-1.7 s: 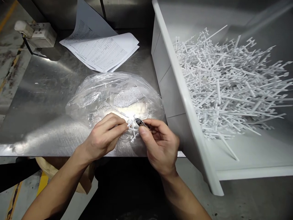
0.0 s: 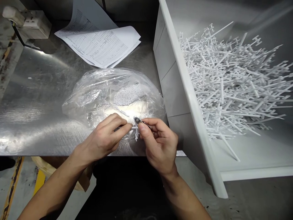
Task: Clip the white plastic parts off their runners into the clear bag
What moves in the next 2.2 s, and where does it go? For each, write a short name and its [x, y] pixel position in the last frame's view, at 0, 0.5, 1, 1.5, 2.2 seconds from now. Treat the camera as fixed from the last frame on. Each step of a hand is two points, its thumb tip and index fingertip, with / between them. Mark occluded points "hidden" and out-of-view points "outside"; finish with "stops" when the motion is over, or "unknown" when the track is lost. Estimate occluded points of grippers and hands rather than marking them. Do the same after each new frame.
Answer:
metal nail clipper: [140, 122] [140, 126] [139, 126] [138, 124] [136, 129]
white plastic runner: [136, 128] [129, 121] [129, 121] [128, 118] [129, 117]
left hand: [122, 128]/[132, 128] [119, 122]/[125, 120] stops
right hand: [139, 123]/[138, 123] [139, 128]/[140, 127] [137, 128]/[138, 126] [138, 124]/[136, 127] [134, 131]/[135, 129]

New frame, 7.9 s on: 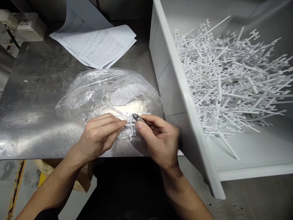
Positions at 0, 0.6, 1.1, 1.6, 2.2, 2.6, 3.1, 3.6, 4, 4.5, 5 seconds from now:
metal nail clipper: [139, 119] [136, 122] [138, 120] [140, 123] [138, 125] [139, 126] [135, 129] [142, 126] [144, 124] [141, 123] [140, 123]
white plastic runner: [130, 125] [131, 127] [133, 126] [127, 122] [125, 120] [125, 116] [125, 116] [126, 117] [128, 125] [132, 131] [133, 132]
left hand: [123, 127]/[127, 125] [120, 127]/[128, 127] [122, 127]/[131, 127] [119, 124]/[124, 124] [118, 123]/[123, 121] [117, 120]/[121, 118] [118, 121]/[122, 119] [118, 120]/[122, 117] [119, 126]/[124, 125] [123, 131]/[128, 132] [125, 133]/[130, 135]
right hand: [135, 121]/[134, 118] [133, 126]/[132, 121] [136, 121]/[134, 121] [138, 125]/[137, 123] [135, 127]/[134, 124] [135, 128]/[134, 124] [132, 132]/[131, 126] [137, 127]/[136, 124] [140, 128]/[141, 123] [137, 128]/[138, 121] [137, 124]/[136, 121]

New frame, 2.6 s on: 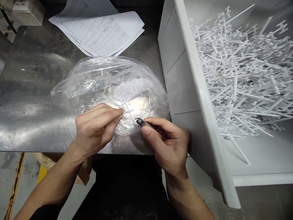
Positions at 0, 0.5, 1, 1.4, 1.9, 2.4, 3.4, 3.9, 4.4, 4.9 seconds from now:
white plastic runner: [129, 112] [129, 112] [129, 113] [132, 121] [136, 128] [137, 130] [135, 127] [135, 129] [136, 129] [136, 126]
left hand: [120, 115]/[125, 114] [120, 117]/[126, 115] [121, 116]/[126, 113] [122, 122]/[128, 122] [126, 127]/[132, 130] [128, 130]/[133, 133] [127, 126]/[131, 130] [127, 127]/[130, 132] [127, 128]/[131, 130] [126, 126]/[131, 129]
right hand: [139, 125]/[138, 121] [136, 130]/[135, 123] [141, 124]/[141, 121] [145, 125]/[146, 120] [142, 125]/[143, 118] [142, 121]/[141, 118] [138, 125]/[139, 121] [137, 129]/[138, 124] [137, 128]/[138, 123] [140, 119]/[139, 121]

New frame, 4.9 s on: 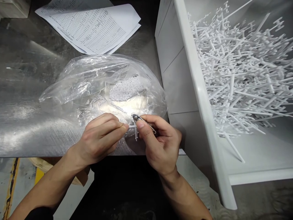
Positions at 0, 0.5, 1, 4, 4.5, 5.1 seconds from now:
metal nail clipper: [139, 120] [144, 125] [138, 131] hidden [121, 124] [158, 125]
white plastic runner: [134, 127] [127, 118] [126, 117] hidden hidden hidden
left hand: [124, 127]/[129, 130] [119, 121]/[122, 122] [118, 121]/[122, 123] unknown
right hand: [138, 120]/[137, 122] [140, 126]/[141, 125] [133, 135]/[133, 130] [133, 140]/[130, 125] [107, 134]/[115, 110] [155, 137]/[148, 125]

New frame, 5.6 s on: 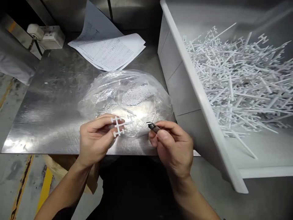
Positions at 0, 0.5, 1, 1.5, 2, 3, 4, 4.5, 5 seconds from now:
metal nail clipper: [154, 127] [149, 124] [147, 125] [145, 126] [146, 117] [148, 124] [148, 125] [149, 122] [151, 124]
white plastic runner: [119, 125] [137, 132] [140, 132] [139, 133] [145, 125] [144, 129] [145, 129] [146, 129] [142, 122]
left hand: [126, 126]/[124, 122] [133, 133]/[137, 132] [134, 134]/[140, 134] [133, 136]/[142, 135] [137, 128]/[140, 127] [137, 131]/[142, 129] [136, 131]/[142, 132] [133, 129]/[143, 132] [134, 125]/[140, 124]
right hand: [152, 128]/[153, 125] [146, 128]/[150, 122] [144, 129]/[148, 124] [142, 130]/[146, 125] [147, 116]/[148, 121] [145, 127]/[148, 124] [145, 129]/[148, 125] [147, 125]/[148, 125] [149, 127]/[152, 124]

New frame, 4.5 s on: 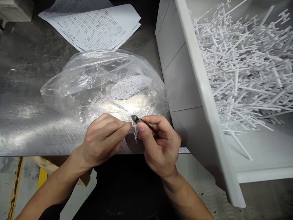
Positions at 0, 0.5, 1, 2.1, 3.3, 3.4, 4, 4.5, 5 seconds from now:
metal nail clipper: [139, 120] [142, 122] [140, 125] [134, 128] [145, 121] [144, 121] [143, 122] [141, 117] [142, 124]
white plastic runner: [135, 128] [129, 122] [126, 120] [125, 115] [132, 130] [134, 131] [135, 134] [134, 130] [136, 130]
left hand: [122, 127]/[133, 130] [123, 123]/[128, 122] [120, 121]/[124, 122] [119, 118]/[123, 117] [127, 129]/[132, 131] [129, 132]/[135, 134] [125, 134]/[133, 136] [130, 131]/[134, 132] [129, 132]/[134, 132]
right hand: [137, 123]/[138, 123] [139, 126]/[143, 123] [137, 127]/[141, 126] [132, 132]/[135, 126] [146, 123]/[145, 120] [144, 124]/[144, 120] [142, 125]/[144, 121] [145, 117]/[144, 120] [140, 126]/[143, 123]

